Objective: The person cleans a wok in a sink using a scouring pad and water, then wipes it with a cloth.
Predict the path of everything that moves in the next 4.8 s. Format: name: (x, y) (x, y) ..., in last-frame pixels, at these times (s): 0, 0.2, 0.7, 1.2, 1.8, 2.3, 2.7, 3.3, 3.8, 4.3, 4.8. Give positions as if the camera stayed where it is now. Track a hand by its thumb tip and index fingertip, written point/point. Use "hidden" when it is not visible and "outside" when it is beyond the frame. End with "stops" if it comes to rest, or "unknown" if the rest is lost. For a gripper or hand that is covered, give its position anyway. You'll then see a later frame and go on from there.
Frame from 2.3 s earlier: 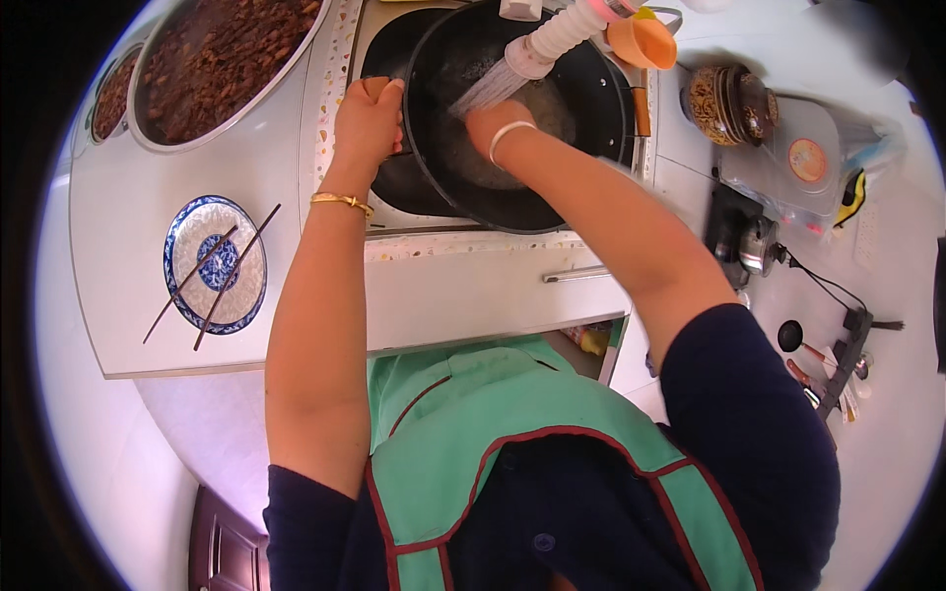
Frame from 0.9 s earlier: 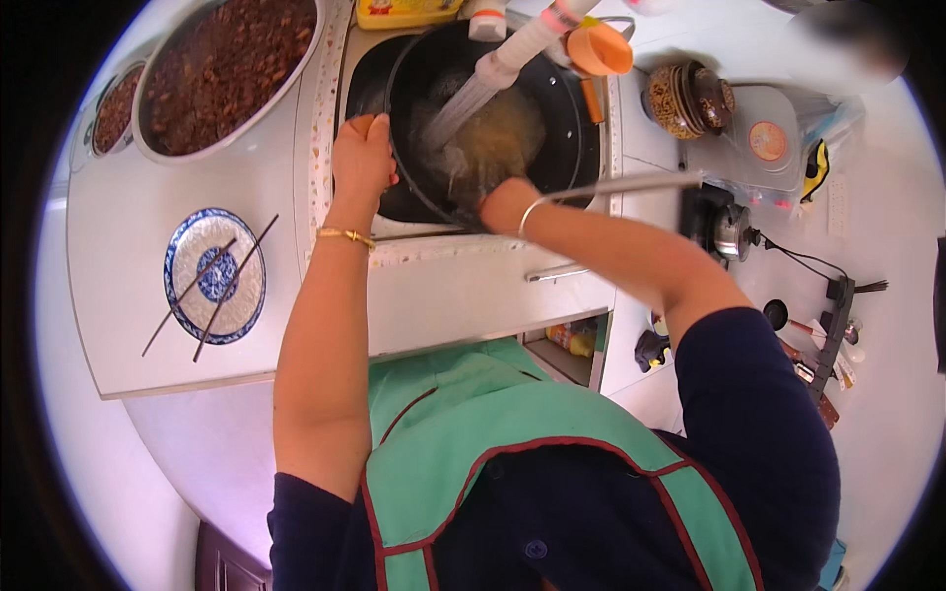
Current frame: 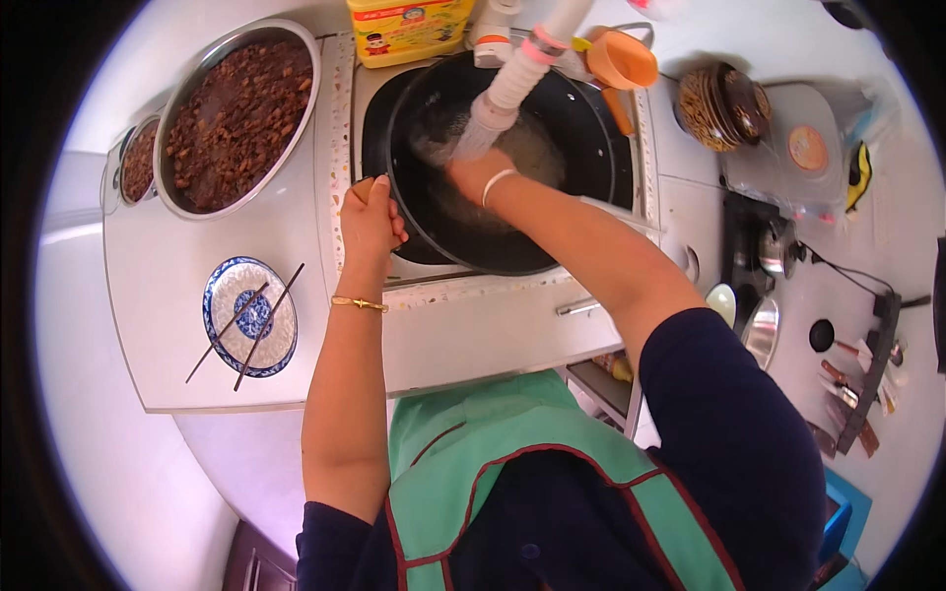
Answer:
long steel spatula: (591, 207) (604, 234) (644, 255) (657, 288) (671, 245) stops
steel wool scouring pad: (490, 239) (492, 240) (490, 180) (489, 123) (498, 164) (495, 173) (513, 127) (432, 196) (445, 222) (558, 103) (473, 252)
left hand: (383, 180)/(385, 196) (379, 183)/(380, 201) (383, 176)/(388, 190) (372, 178)/(371, 188) (368, 192)/(367, 206) (372, 184)/(370, 198) (369, 190)/(369, 203) (368, 190)/(366, 204) (367, 189)/(366, 202) (370, 197)/(368, 209) (367, 189)/(365, 200)
right hand: (459, 184)/(461, 182) (527, 240)/(526, 240) (546, 204)/(556, 205) (659, 223)/(659, 222) (509, 188)/(503, 176) (493, 195)/(487, 188) (490, 159)/(485, 153) (440, 194)/(439, 184) (463, 236)/(455, 225) (539, 85)/(540, 92) (496, 267)/(489, 245)

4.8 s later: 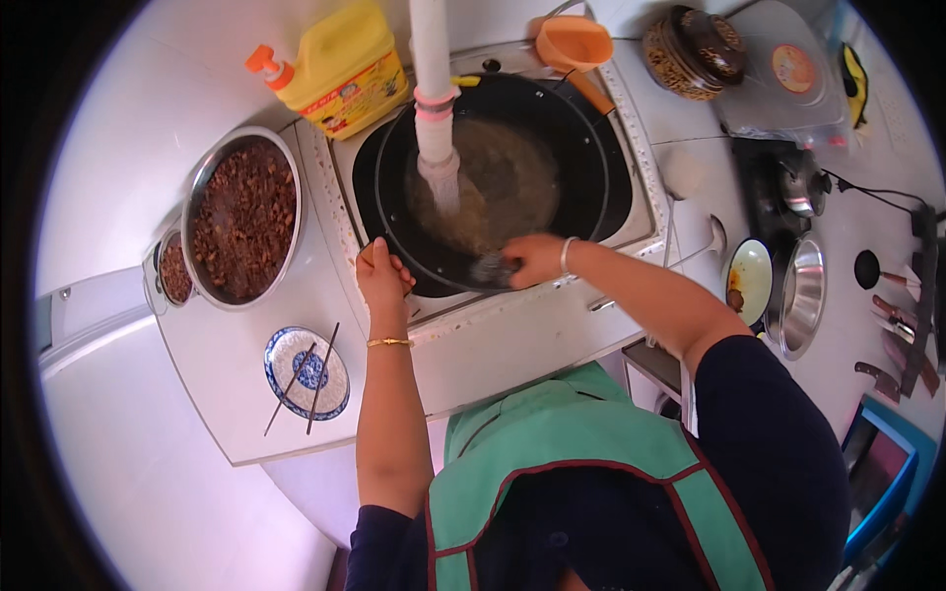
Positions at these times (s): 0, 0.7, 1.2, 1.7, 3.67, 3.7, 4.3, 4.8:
black wok with wooden handles: (492, 183) (498, 175) (498, 175) (556, 204) (462, 355) stops
steel wool scouring pad: (492, 269) (544, 181) (583, 45) stops
dark gray and yellow cloth: (744, 344) (744, 344) (744, 344) (744, 344) (744, 344) (744, 344) (737, 339) (757, 515)
left hand: (380, 237)/(383, 246) (410, 138)/(419, 132) (351, 181)/(351, 183) (410, 260)/(422, 268) (485, 421)/(481, 390) (497, 424)/(495, 394) (683, 405)/(687, 392) (685, 508)/(706, 484)
right hand: (517, 278)/(508, 258) (554, 194)/(546, 178) (591, 80)/(594, 65) (631, 83)/(626, 76) (514, 423)/(513, 400) (544, 429)/(544, 402) (743, 348)/(745, 340) (805, 524)/(823, 516)

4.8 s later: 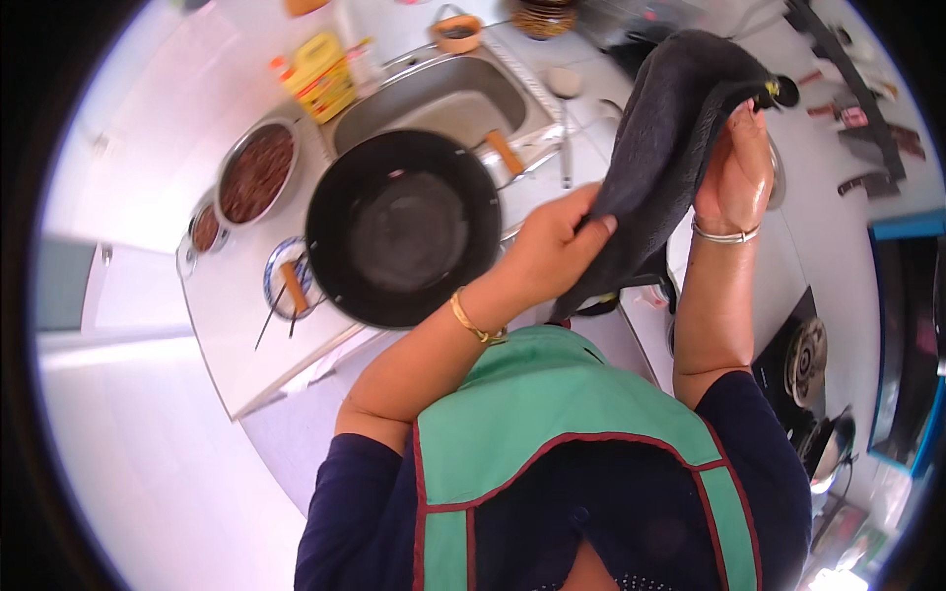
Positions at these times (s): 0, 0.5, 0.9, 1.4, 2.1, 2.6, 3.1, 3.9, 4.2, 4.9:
black wok with wooden handles: (404, 229) (404, 229) (409, 235) (401, 236) (414, 232) (406, 222) (410, 222) (407, 224) (397, 196) (401, 195)
dark gray and yellow cloth: (665, 155) (396, 220) (420, 222) (448, 279) (341, 266) (319, 269) (349, 165) (509, 161) (512, 197) (496, 259)
left hand: (603, 227)/(610, 194) (345, 232)/(367, 223) (303, 275)/(305, 277) (301, 278)/(302, 288) (315, 286)/(315, 296) (311, 280)/(313, 290) (320, 275)/(322, 289) (309, 286)/(315, 295) (300, 241)/(300, 250) (319, 264)/(315, 272)
right hand: (710, 99)/(704, 67) (367, 240)/(364, 220) (408, 215)/(416, 187) (463, 295)/(437, 307) (355, 237)/(350, 233) (334, 279)/(335, 265) (344, 183)/(363, 176) (531, 190)/(532, 176) (506, 200)/(498, 197) (477, 246)/(486, 259)

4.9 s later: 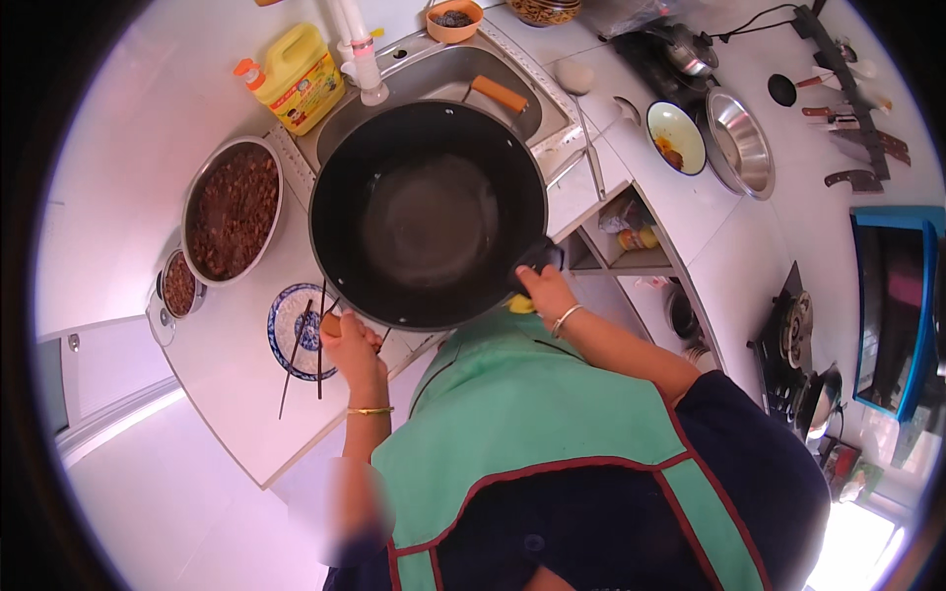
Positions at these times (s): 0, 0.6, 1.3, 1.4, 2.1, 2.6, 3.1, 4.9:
black wok with wooden handles: (429, 216) (417, 145) (409, 137) (421, 124) stops
long steel spatula: (585, 130) (585, 130) (585, 130) (585, 130) (585, 130) (585, 130) (585, 130) (472, 170)
steel wool scouring pad: (454, 18) (454, 18) (454, 18) (454, 18) (447, 26) (488, 103) (452, 45) (451, 20)
dark gray and yellow cloth: (535, 275) (449, 237) (484, 226) (500, 183) (580, 48) (386, 51) (480, 52) (550, 102)
small orange basket: (454, 21) (454, 21) (454, 21) (454, 21) (444, 27) (485, 108) (449, 46) (450, 19)
left hand: (348, 310)/(344, 320) (329, 199)/(324, 206) (321, 190)/(309, 198) (310, 178)/(291, 179) (440, 41)/(440, 48) (453, 145)/(451, 135) (437, 72)/(432, 72) (442, 299)/(436, 250)
right hand: (516, 265)/(520, 274) (464, 194)/(460, 200) (482, 206)/(473, 213) (504, 172)/(492, 175) (615, 41)/(593, 38) (391, 66)/(384, 64) (504, 67)/(493, 60) (585, 79)/(559, 80)

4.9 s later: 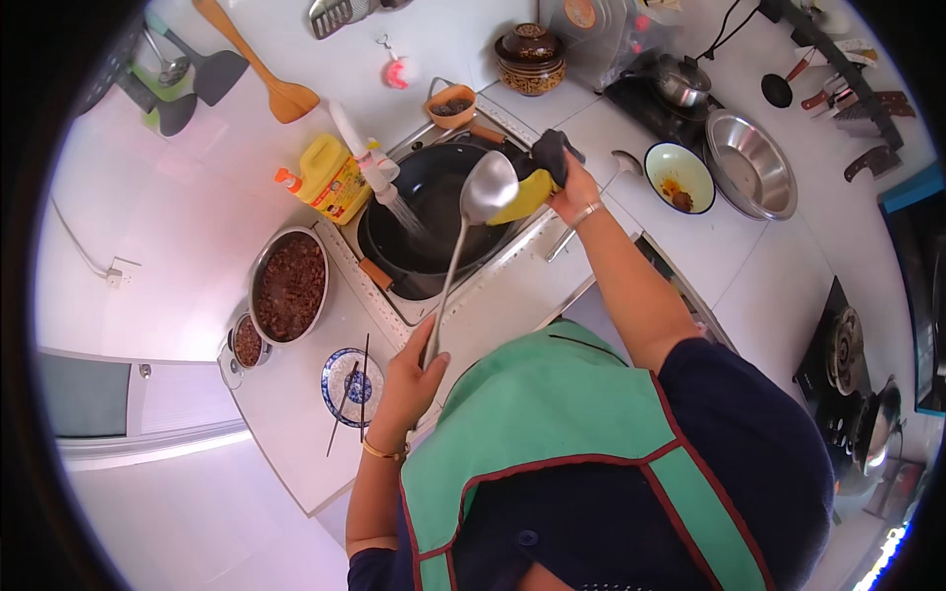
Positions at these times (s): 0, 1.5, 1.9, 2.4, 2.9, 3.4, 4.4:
long steel spatula: (458, 251) (424, 222) (482, 263) (235, 32) outside (319, 21) (319, 21)
steel ladle: (603, 189) (603, 189) (603, 189) (603, 189) (603, 189) (603, 189) (489, 165)
dark gray and yellow cloth: (538, 173) (465, 230) (509, 275) (472, 115) (496, 117) (617, 75) (525, 123)
left hand: (442, 358)/(437, 319) (431, 240)/(432, 211) (486, 308)/(479, 294) (247, 50)/(264, 59) outside (454, 97)/(452, 88) (454, 245)/(456, 235)
right hand: (563, 145)/(544, 150) (493, 256)/(474, 239) (537, 251)/(507, 241) (494, 100)/(483, 75) (504, 110)/(496, 90) (646, 69)/(630, 57) (541, 111)/(529, 103)

